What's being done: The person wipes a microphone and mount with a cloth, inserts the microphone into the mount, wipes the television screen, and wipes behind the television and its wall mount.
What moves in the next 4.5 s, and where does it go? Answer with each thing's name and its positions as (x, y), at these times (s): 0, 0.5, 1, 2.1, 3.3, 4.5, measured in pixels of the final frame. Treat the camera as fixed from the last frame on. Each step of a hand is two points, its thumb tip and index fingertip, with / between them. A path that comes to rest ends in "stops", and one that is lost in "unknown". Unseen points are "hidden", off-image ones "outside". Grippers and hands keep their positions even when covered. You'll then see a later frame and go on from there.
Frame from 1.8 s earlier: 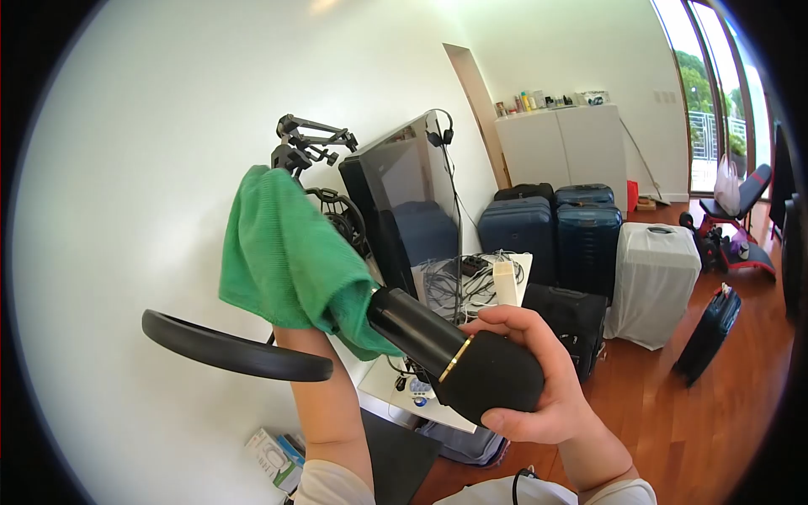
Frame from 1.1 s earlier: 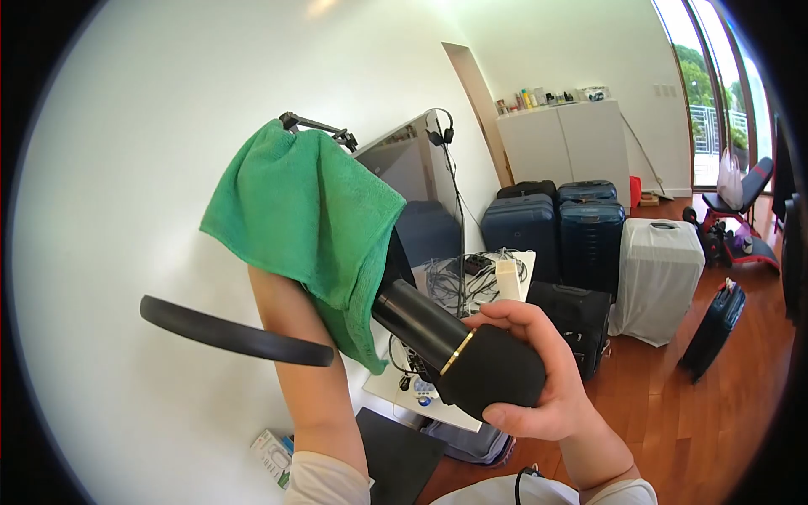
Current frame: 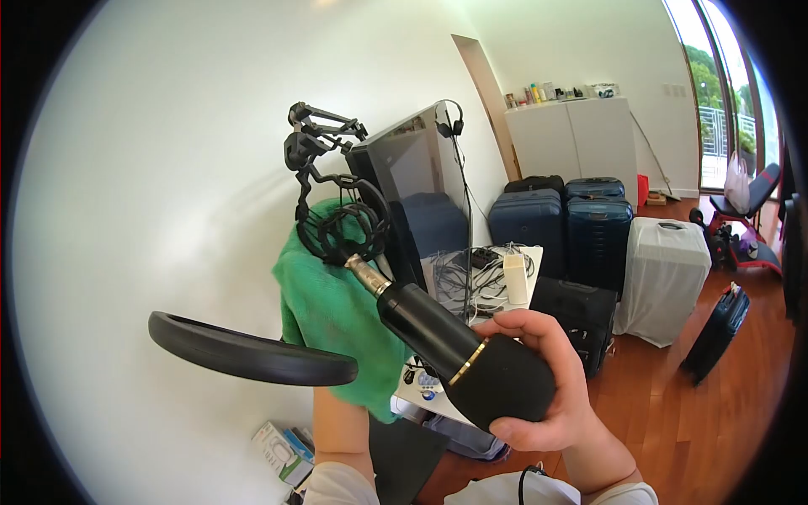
green microfiber cloth: (336, 309) (354, 319) (379, 384) (390, 484) (439, 235) (391, 301)
black microphone with foam cover: (465, 357) (485, 356) (469, 375) (402, 393) (370, 445) (419, 456)
left hand: (345, 253)/(335, 231) (351, 260)/(343, 239) (400, 335)/(390, 312) (402, 452)/(394, 439) (427, 483)/(324, 497) (482, 457)/(396, 479)
right hand: (490, 431)/(503, 315) (512, 431)/(527, 311) (488, 459)/(503, 342) (427, 451)/(403, 365) (490, 214)/(455, 181) (334, 232)/(323, 196)

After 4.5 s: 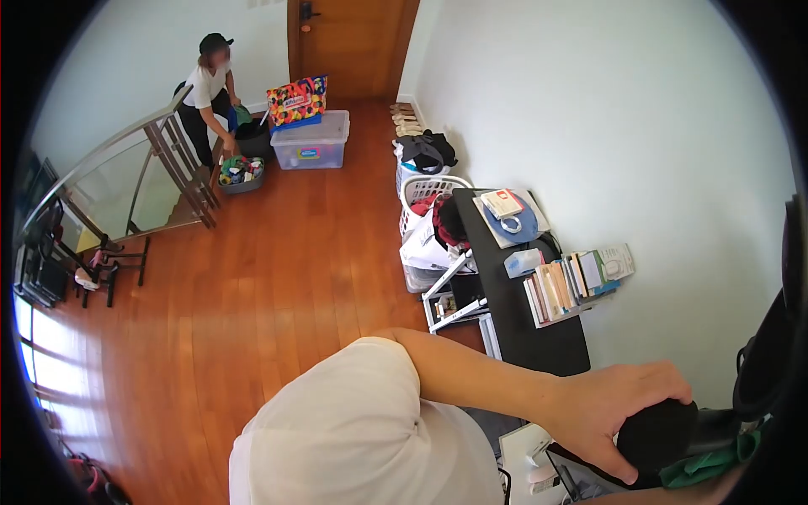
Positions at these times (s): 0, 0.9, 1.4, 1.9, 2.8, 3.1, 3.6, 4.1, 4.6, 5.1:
green microfiber cloth: (710, 463) (637, 473) (616, 454) (619, 489) (742, 439) (744, 433) (742, 419) (741, 415) (739, 429) hidden
black microphone with foam cover: (682, 433) (678, 414) (673, 406) (685, 416) (681, 395) (690, 402) (689, 399) (697, 402) (703, 417) (709, 411)
left hand: (616, 474)/(682, 402) (621, 466)/(696, 367) (619, 452)/(692, 346) (634, 461)/(698, 363) (633, 433)/(689, 331) (634, 446)/(704, 357) (636, 439)/(704, 355) (646, 438)/(715, 364) (647, 457)/(726, 391) (656, 452)/(726, 382)

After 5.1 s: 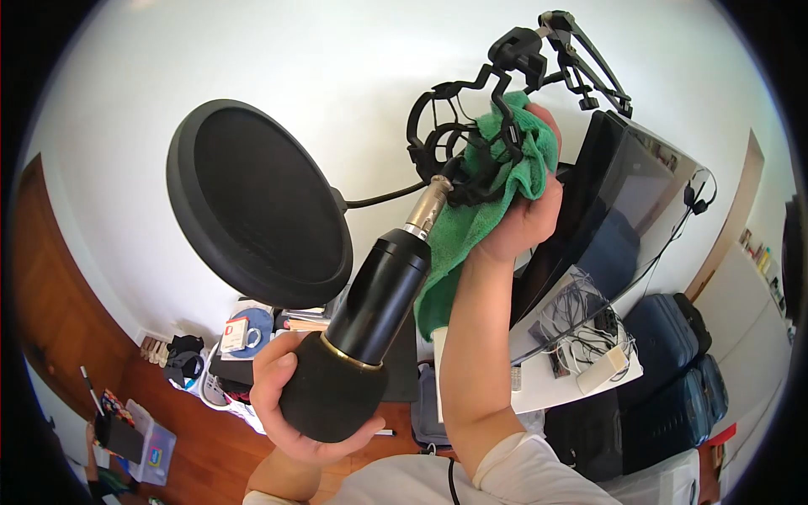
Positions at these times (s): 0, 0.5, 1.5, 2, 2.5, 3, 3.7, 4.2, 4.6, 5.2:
green microfiber cloth: (482, 208) (495, 198) (467, 210) (499, 241) (481, 226) (483, 228) (497, 253) (453, 254) (511, 236) (540, 227)
black microphone with foam cover: (356, 343) (370, 342) (368, 295) (403, 333) (397, 308) (390, 306) (380, 337) (367, 319) (396, 322) (433, 262)
left hand: (384, 415)/(281, 357) (394, 419)/(295, 359) (393, 396)/(287, 325) (431, 404)/(348, 391) (426, 381)/(349, 353) (431, 384)/(351, 350) (411, 417)/(301, 391) (410, 416)/(290, 364) (423, 437)/(298, 365) (407, 379)/(360, 369)
right hand: (547, 163)/(530, 103) (552, 142)/(534, 106) (516, 134)/(498, 107) (517, 206)/(519, 185) (469, 202)/(499, 177) (484, 187)/(491, 171) (499, 225)/(448, 220) (455, 202)/(468, 170) (489, 224)/(481, 213) (518, 222)/(499, 195)

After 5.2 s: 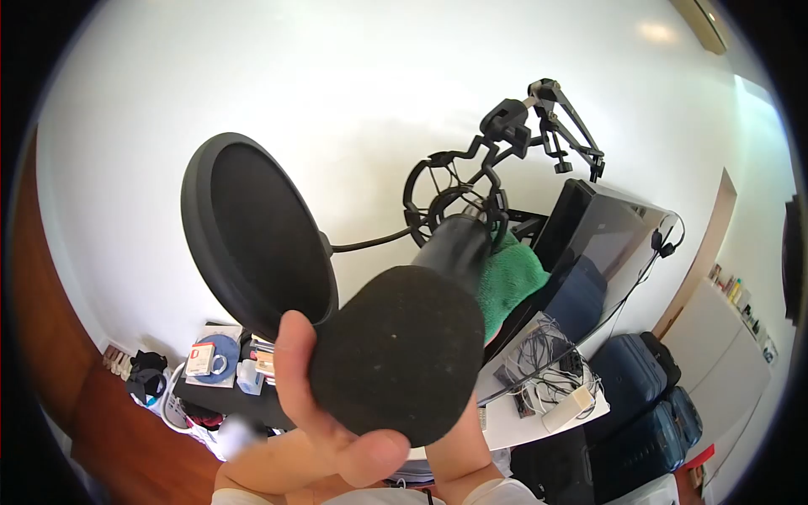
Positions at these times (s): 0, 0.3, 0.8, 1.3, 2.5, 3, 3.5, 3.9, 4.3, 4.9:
green microfiber cloth: (509, 280) (458, 322) (438, 316) (449, 343) (437, 351) (474, 317) (513, 243) (529, 243) (465, 298) (431, 321)
black microphone with foam cover: (417, 316) (379, 354) (377, 221) (375, 197) (329, 193) (321, 227) (328, 228) (344, 217) (345, 241) (347, 204)
left hand: (389, 415)/(357, 406) (304, 449)/(250, 404) (412, 272)/(314, 199) (433, 224)/(329, 179) (461, 229)/(408, 171) (442, 255)/(399, 176) (439, 254)/(397, 178) (452, 252)/(409, 183) (442, 258)/(400, 192) (429, 237)/(394, 179)
right hand: (488, 275)/(472, 249) (483, 270)/(471, 252) (466, 260)/(457, 241) (454, 292)/(469, 269) (450, 263)/(439, 248) (483, 305)/(479, 272) (494, 241)/(479, 205) (516, 245)/(502, 208) (456, 298)/(487, 248) (447, 294)/(457, 253)

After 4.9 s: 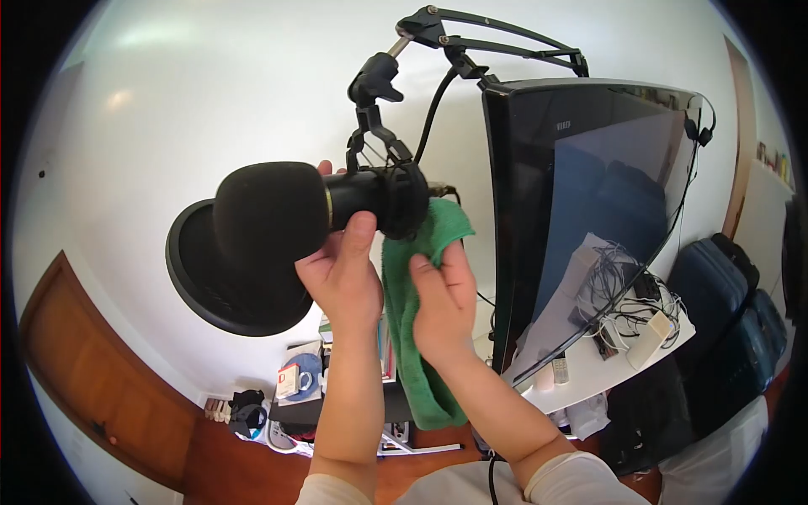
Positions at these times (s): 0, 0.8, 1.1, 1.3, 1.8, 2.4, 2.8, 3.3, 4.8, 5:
green microfiber cloth: (410, 290) (410, 346) (409, 349) (394, 337) (403, 276) (393, 342) (403, 346) (413, 349) (414, 291) (427, 307)
black microphone with foam cover: (313, 210) (319, 236) stops
left hand: (356, 215)/(318, 177) (376, 305)/(392, 286) (365, 283)/(398, 268) (365, 278)/(386, 264) (407, 262)/(391, 229) (393, 261)/(391, 237) (375, 259)/(378, 248) (398, 288)/(414, 278) (363, 199)/(367, 186) (380, 234)/(375, 218)
right hand: (417, 259)/(418, 216) (436, 262)/(480, 179) (392, 216)/(408, 135) (391, 214)/(404, 149) (390, 206)/(407, 143) (400, 203)/(405, 147) (407, 210)/(427, 151) (426, 213)/(434, 193) (414, 222)/(412, 155) (422, 224)/(413, 162)

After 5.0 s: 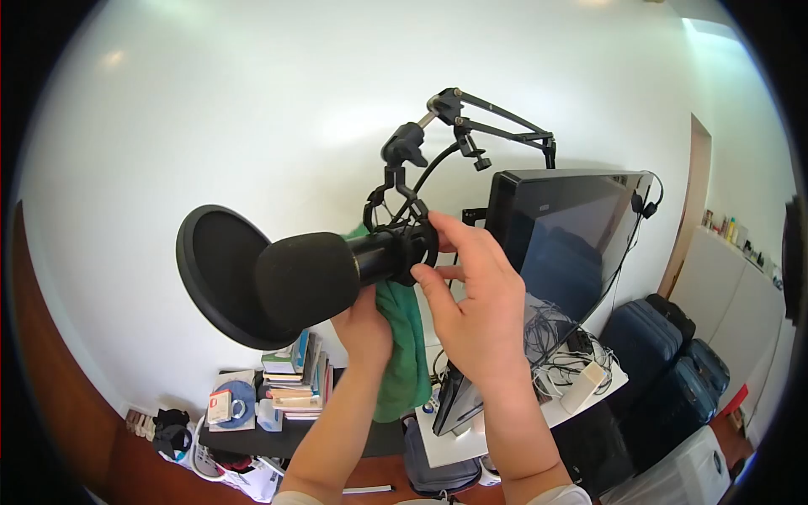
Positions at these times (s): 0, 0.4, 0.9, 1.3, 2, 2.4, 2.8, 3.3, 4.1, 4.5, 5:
green microfiber cloth: (401, 343) (425, 354) (422, 252) (424, 268) (431, 264) (414, 303) (385, 337) (371, 339) (352, 367) (360, 363) (435, 269)
left hand: (366, 273)/(362, 258) (427, 337)/(424, 305) (433, 278)/(385, 213) (421, 292)/(393, 229) (442, 306)/(406, 231) (402, 318)/(388, 262) (366, 316)/(354, 279) (377, 305)/(358, 273) (305, 294)/(301, 280) (289, 292)/(272, 274) (294, 293)/(282, 275)
right hand: (427, 270)/(435, 220) (435, 266)/(445, 220) (446, 268)/(440, 226) (440, 268)/(440, 221) (421, 301)/(420, 231) (485, 275)/(435, 225) (456, 294)/(435, 226) (407, 301)/(423, 232) (346, 314)/(338, 293) (330, 290)/(330, 266) (376, 224)/(377, 202)

